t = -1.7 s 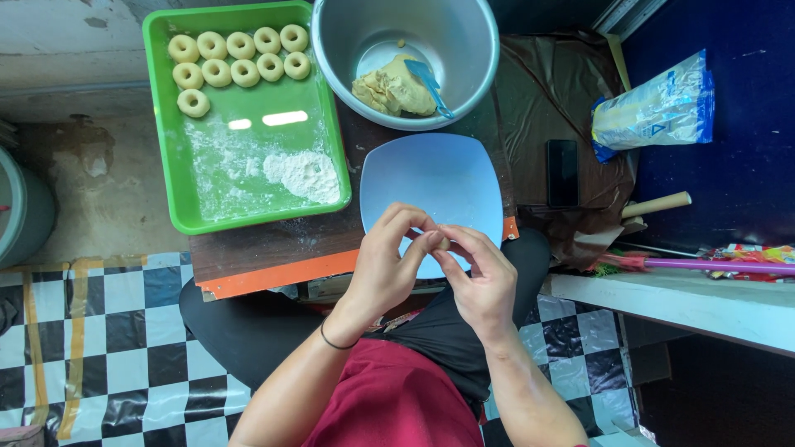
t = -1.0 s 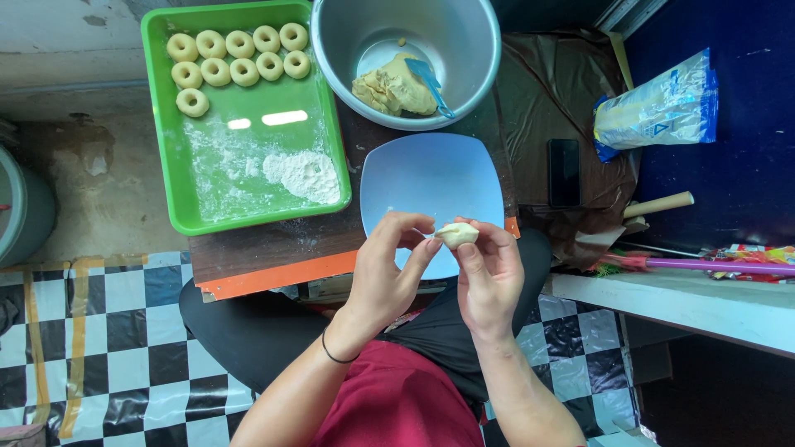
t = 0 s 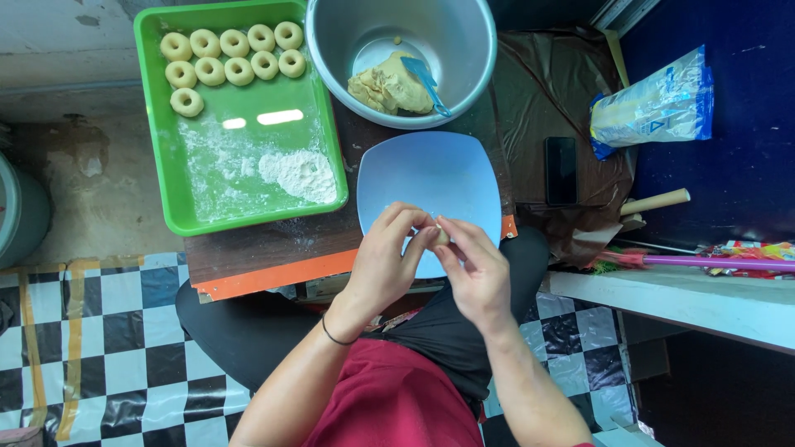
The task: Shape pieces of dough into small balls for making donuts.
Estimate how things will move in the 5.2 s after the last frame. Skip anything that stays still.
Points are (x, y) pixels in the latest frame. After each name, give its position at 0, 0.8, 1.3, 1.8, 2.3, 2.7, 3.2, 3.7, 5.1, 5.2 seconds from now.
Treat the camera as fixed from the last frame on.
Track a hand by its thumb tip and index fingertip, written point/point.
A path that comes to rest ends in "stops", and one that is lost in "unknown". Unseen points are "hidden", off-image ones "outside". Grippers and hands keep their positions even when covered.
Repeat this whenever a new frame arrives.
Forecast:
small pale dough ball: (439, 237) (435, 203) (433, 187) (450, 167) (440, 180) (434, 189) (437, 213) (438, 245) (430, 246) (429, 249)
left hand: (434, 228)/(433, 224) (368, 231)/(355, 207) (369, 230)/(357, 206) (366, 230)/(355, 208) (369, 230)/(359, 208) (371, 231)/(360, 209) (376, 236)/(370, 221) (427, 250)/(424, 240) (417, 243)/(420, 240) (420, 248)/(422, 244)
right hand: (436, 246)/(441, 218) (438, 196)/(428, 174) (428, 197)/(428, 171) (444, 175)/(445, 152) (426, 195)/(415, 182) (441, 189)/(436, 166) (457, 203)/(438, 190) (444, 261)/(447, 234) (435, 257)/(443, 241) (441, 255)/(444, 246)

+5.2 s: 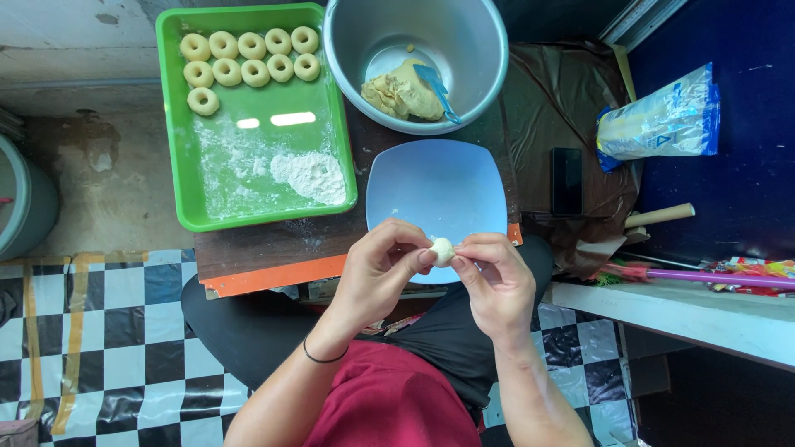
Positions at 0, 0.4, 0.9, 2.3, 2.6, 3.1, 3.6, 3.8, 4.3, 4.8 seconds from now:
left hand: (432, 249)/(434, 246) (432, 249)/(434, 246) (429, 247)/(432, 240) (427, 247)/(435, 224) (446, 267)/(447, 229) (455, 274)/(448, 232) (447, 263)/(448, 237) (451, 267)/(456, 235) (420, 234)/(442, 202) (392, 225)/(461, 213)
right hand: (452, 257)/(456, 249) (457, 251)/(454, 245) (469, 251)/(460, 248) (474, 246)/(464, 241) (472, 256)/(455, 238) (465, 263)/(461, 243) (464, 262)/(459, 240) (470, 260)/(467, 242) (454, 262)/(458, 238) (374, 307)/(382, 226)

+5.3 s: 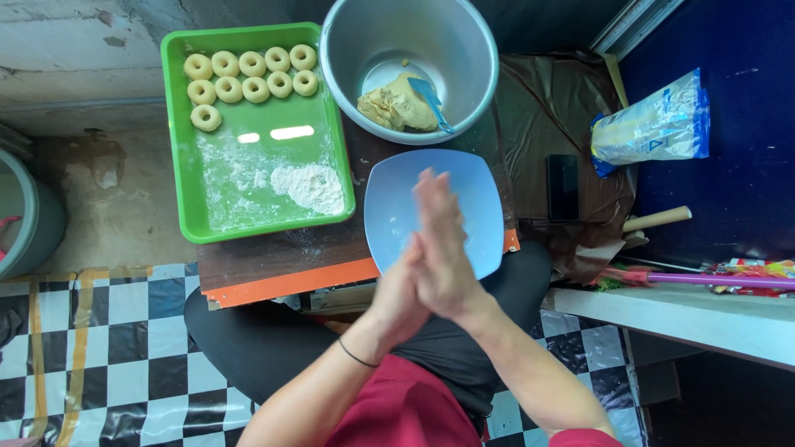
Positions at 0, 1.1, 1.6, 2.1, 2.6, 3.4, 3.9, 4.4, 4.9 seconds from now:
small pale dough ball: hidden (442, 253) (445, 256) (440, 257) (440, 254) (449, 250) (446, 250) (441, 197) (438, 196)
left hand: (406, 239)/(440, 227) (433, 259)/(432, 240) (435, 260)/(436, 241) (426, 251)/(426, 251) (427, 249)/(429, 248) (435, 252)/(437, 247) (433, 253)/(430, 224) (381, 244)/(381, 229) (369, 236)/(366, 226)
right hand: (407, 250)/(414, 185) (464, 253)/(450, 234) (442, 273)/(450, 240) (429, 274)/(441, 240) (436, 267)/(441, 238) (461, 253)/(449, 227) (455, 262)/(445, 231) (437, 200)/(441, 190) (412, 218)/(404, 199)

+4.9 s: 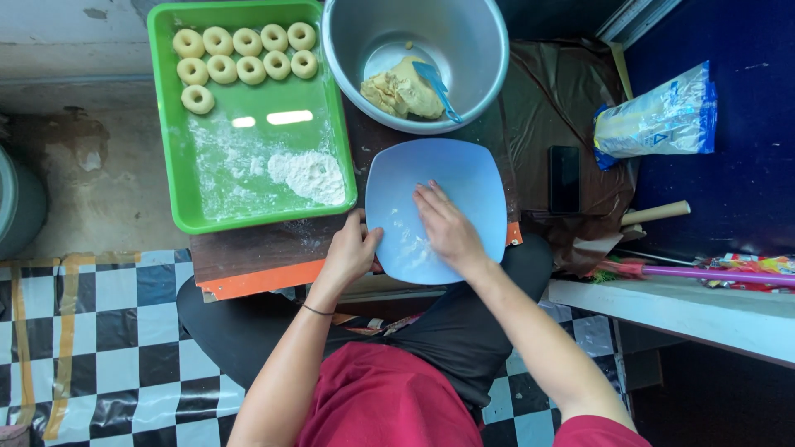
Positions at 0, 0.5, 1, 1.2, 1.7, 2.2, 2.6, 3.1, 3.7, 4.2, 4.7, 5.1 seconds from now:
small pale dough ball: (446, 190) (442, 189) hidden hidden hidden hidden (448, 210) (443, 194) hidden hidden hidden hidden
left hand: (376, 230)/(373, 220) (380, 235)/(376, 234) stops
right hand: (419, 212)/(411, 193) (443, 195)/(436, 179) (419, 213)/(407, 196) (431, 196)/(424, 179) (438, 206)/(431, 183) (439, 201)/(430, 181) (445, 214)/(437, 197) (441, 200)/(436, 185) (435, 185)/(434, 166) (426, 192)/(425, 174) (423, 197)/(422, 172) (444, 182)/(441, 155)

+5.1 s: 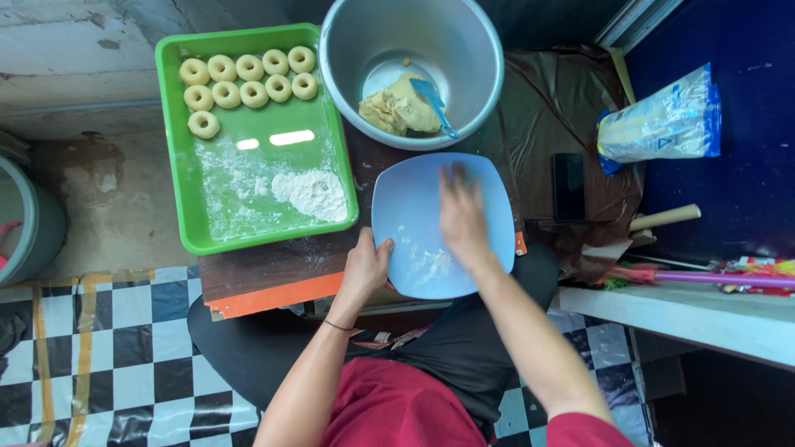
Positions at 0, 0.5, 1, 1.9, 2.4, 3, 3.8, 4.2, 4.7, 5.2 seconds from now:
right hand: (442, 192)/(439, 166) (435, 197)/(434, 177) (424, 215)/(410, 196) (426, 192)/(427, 173) (439, 210)/(425, 187) (440, 223)/(428, 202) (429, 196)/(425, 175) (441, 193)/(436, 178) (432, 202)/(429, 184) (416, 220)/(405, 203)

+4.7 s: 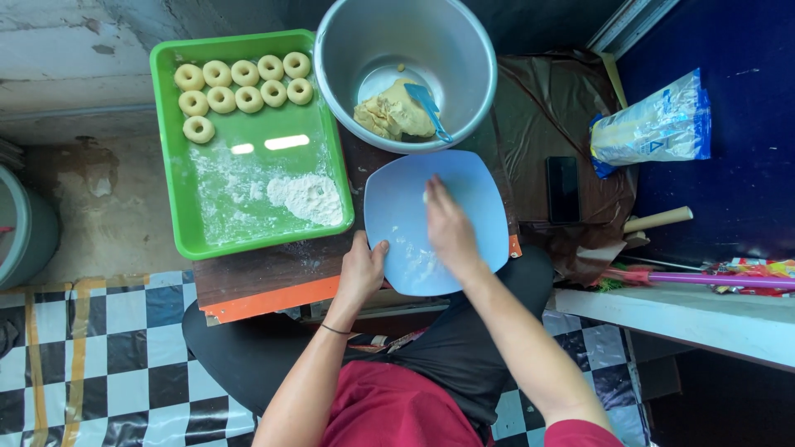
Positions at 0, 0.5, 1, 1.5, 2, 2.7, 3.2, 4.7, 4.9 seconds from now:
small pale dough ball: (429, 196) hidden hidden hidden hidden (435, 199) hidden hidden (450, 202)
right hand: (428, 203)/(425, 184) (412, 221)/(401, 204) (415, 231)/(407, 211) (416, 235)/(412, 213) (418, 229)/(411, 209) (429, 204)/(429, 185) (429, 204)/(422, 185) (426, 219)/(421, 195) (446, 209)/(452, 190)

